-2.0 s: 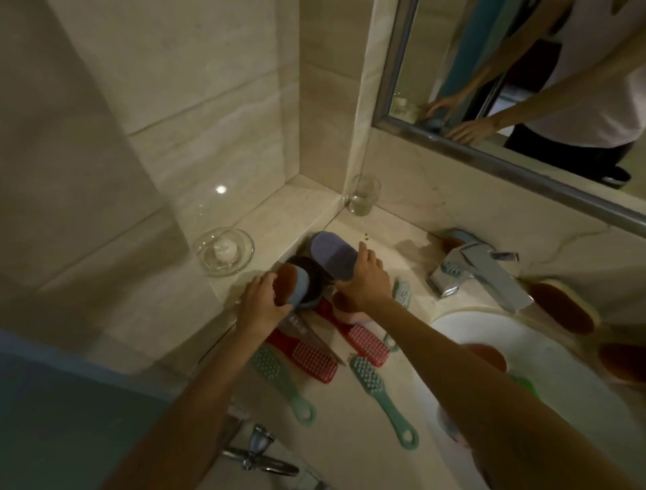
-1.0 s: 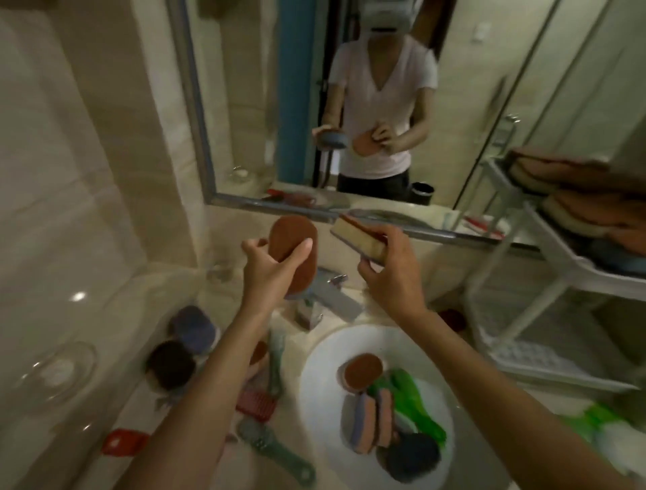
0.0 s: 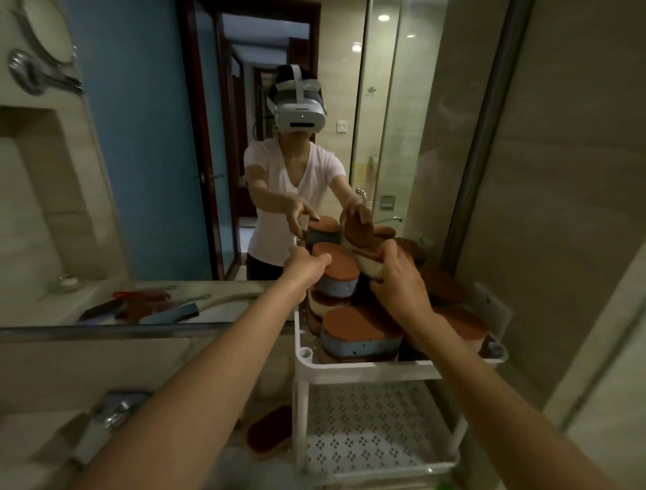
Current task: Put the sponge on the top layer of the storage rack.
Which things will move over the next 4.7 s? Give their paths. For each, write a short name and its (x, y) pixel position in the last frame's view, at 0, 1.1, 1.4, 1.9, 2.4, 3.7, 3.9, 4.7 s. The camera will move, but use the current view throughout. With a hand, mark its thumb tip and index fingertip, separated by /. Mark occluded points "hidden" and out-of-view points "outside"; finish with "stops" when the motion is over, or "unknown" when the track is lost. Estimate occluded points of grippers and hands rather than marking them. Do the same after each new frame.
yellow sponge with brown pad: (369, 261) (365, 268) (363, 268) (359, 267) (371, 276) stops
blue sponge with brown and dark pads: outside outside outside outside outside outside outside (307, 288)
pink sponge with brown pad: outside outside outside outside outside outside outside (369, 280)
left hand: (331, 249)/(300, 248) (318, 257)/(312, 244) (329, 258)/(322, 247) (324, 248)/(319, 241) (37, 419)/(36, 424) outside outside (299, 263)/(293, 269)
right hand: (371, 276)/(378, 252) (355, 275)/(356, 254) (355, 281)/(351, 259) (357, 271)/(352, 262) (92, 415)/(88, 397) outside outside (363, 293)/(395, 274)

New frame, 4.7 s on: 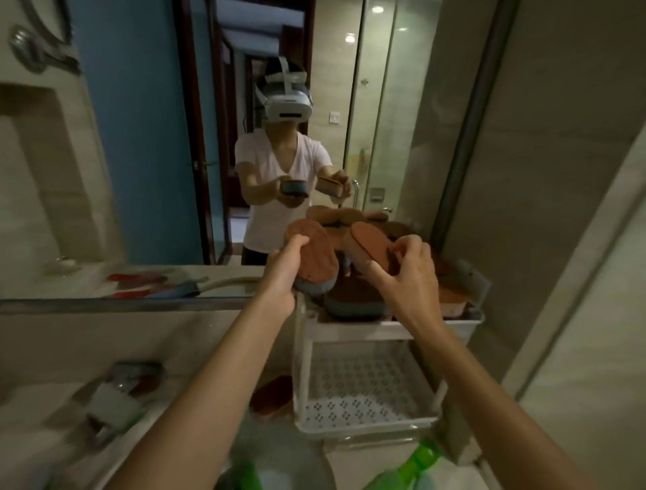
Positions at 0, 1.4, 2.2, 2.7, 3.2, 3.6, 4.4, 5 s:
blue sponge with brown and dark pads: (314, 257) (377, 207) (432, 236) (429, 238) (435, 245) stops
pink sponge with brown pad: (369, 249) (405, 246) stops
yellow sponge with brown and purple pads: outside outside outside outside outside outside outside (63, 378)
left hand: (308, 234)/(300, 242) (370, 194)/(374, 193) (403, 245)/(398, 233) (404, 242)/(392, 231) (275, 245)/(280, 248) (77, 471)/(83, 489) outside (45, 379)/(47, 372)
right hand: (364, 258)/(392, 243) (423, 201)/(417, 198) (427, 247)/(425, 228) (426, 264)/(419, 233) (298, 291)/(289, 269) (131, 472)/(123, 462) outside (156, 371)/(161, 358)

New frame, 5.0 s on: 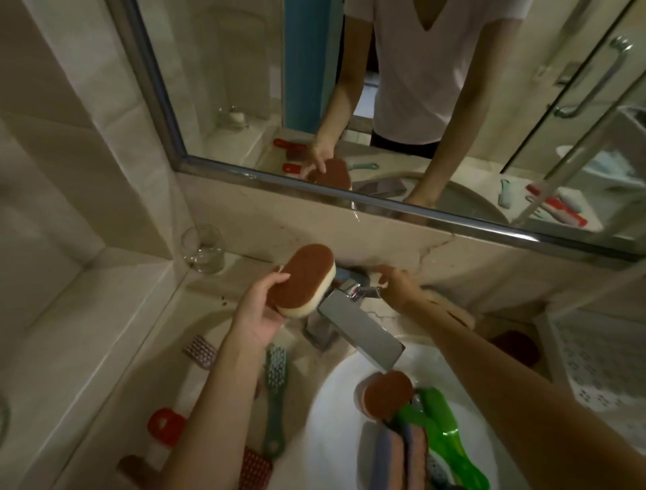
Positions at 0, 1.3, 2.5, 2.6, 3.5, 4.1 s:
yellow sponge with brown and purple pads: (305, 280) outside outside outside outside outside
blue sponge with worn brown pad: (351, 277) outside outside outside outside outside
left hand: (290, 278)/(292, 270) outside outside outside outside outside
right hand: (376, 287)/(374, 270) outside outside outside outside outside

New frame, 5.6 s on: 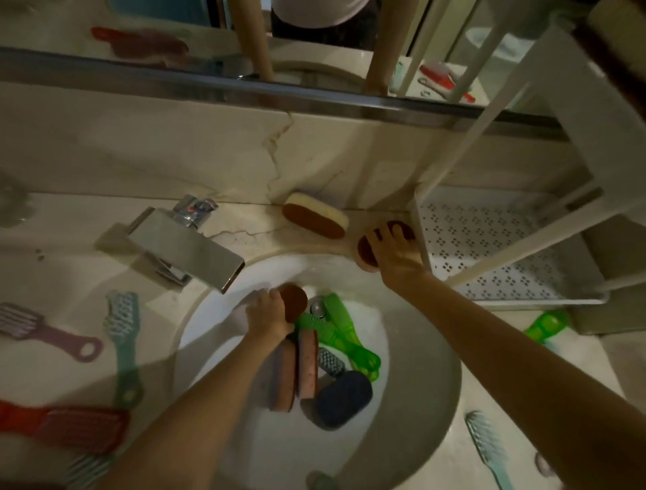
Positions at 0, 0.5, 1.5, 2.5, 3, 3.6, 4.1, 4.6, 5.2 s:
pink sponge with brown pad: (290, 301) (289, 310) hidden outside outside outside outside outside outside
pink sponge with brown pad: (382, 245) (357, 252) hidden outside outside outside outside outside outside
right hand: (388, 272)/(372, 226) (371, 274)/(372, 226) unknown

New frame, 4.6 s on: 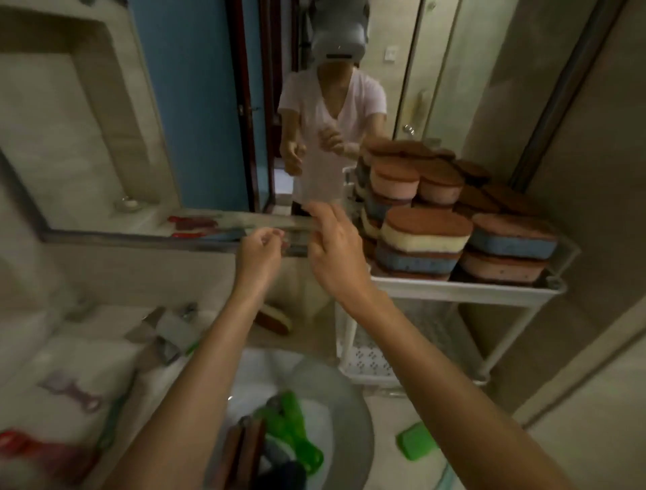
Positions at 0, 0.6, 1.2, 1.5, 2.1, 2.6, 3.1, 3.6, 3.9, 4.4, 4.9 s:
yellow sponge with brown pad: (273, 319) (265, 317) (233, 382) (204, 415) (223, 409) (168, 456) (169, 435) (287, 284) (393, 194) (418, 159) (398, 223)
pink sponge with purple pad: (228, 457) (228, 457) (228, 457) (228, 457) (228, 457) (221, 473) (245, 424) (341, 281) (443, 202) (465, 190) (454, 193)
pink sponge with brown pad: (250, 453) (250, 453) (250, 453) (246, 446) (227, 431) (210, 418) (210, 418) hidden hidden hidden hidden
left hand: (276, 231)/(290, 236) (234, 374)/(240, 381) (237, 369)/(233, 369) (206, 393)/(197, 398) (219, 381)/(211, 387) (167, 423)/(155, 430) (174, 403)/(164, 408) (282, 252)/(283, 248) (388, 150)/(377, 152) (408, 122)/(411, 135) (375, 197)/(366, 201)
right hand: (317, 233)/(306, 204) (274, 330)/(285, 307) (246, 402)/(240, 397) (239, 440)/(252, 452) (279, 417)/(281, 417) (203, 462)/(223, 438) (236, 421)/(256, 401) (335, 287)/(346, 253) (450, 199)/(454, 169) (488, 179)/(484, 182) (483, 187)/(487, 187)

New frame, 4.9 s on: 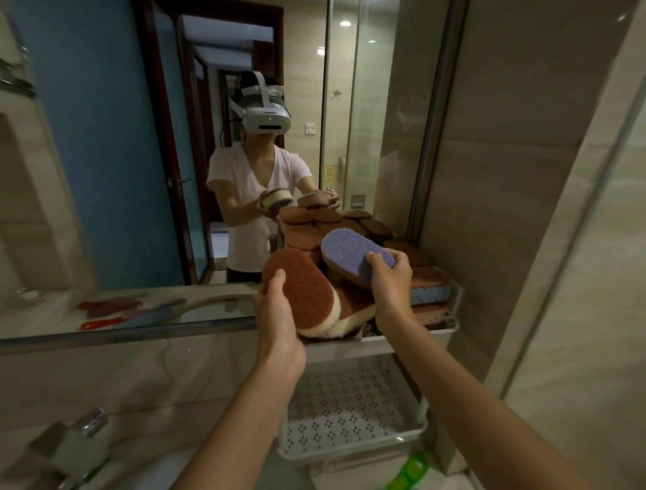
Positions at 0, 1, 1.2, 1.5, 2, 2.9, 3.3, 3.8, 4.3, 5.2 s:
yellow sponge with brown and purple pads: (352, 308) (352, 308) (352, 308) (352, 308) (352, 308) (352, 308) (352, 308) (334, 294) (326, 290) (329, 290)
yellow sponge with brown pad: (303, 292) (286, 227) (322, 208) (338, 212) (338, 216) (402, 231) (405, 235) (411, 245) stops
pink sponge with purple pad: (354, 256) (362, 223) (387, 208) (380, 220) (373, 238) (378, 243) stops
left hand: (280, 270)/(276, 272) (263, 208)/(259, 213) (303, 186)/(302, 197) (325, 192)/(327, 201) (325, 202)/(332, 203) (376, 243)/(371, 229) (377, 230)/(372, 223) (346, 321)/(306, 268) (317, 305)/(308, 280) (335, 329)/(308, 280)
right hand: (373, 250)/(377, 248) (376, 224)/(392, 217) (399, 208)/(422, 199) (384, 224)/(389, 210) (363, 249)/(349, 238) (395, 236)/(403, 224) (399, 244)/(399, 226) (355, 312)/(336, 270) (348, 313)/(341, 268) (407, 302)/(436, 269)

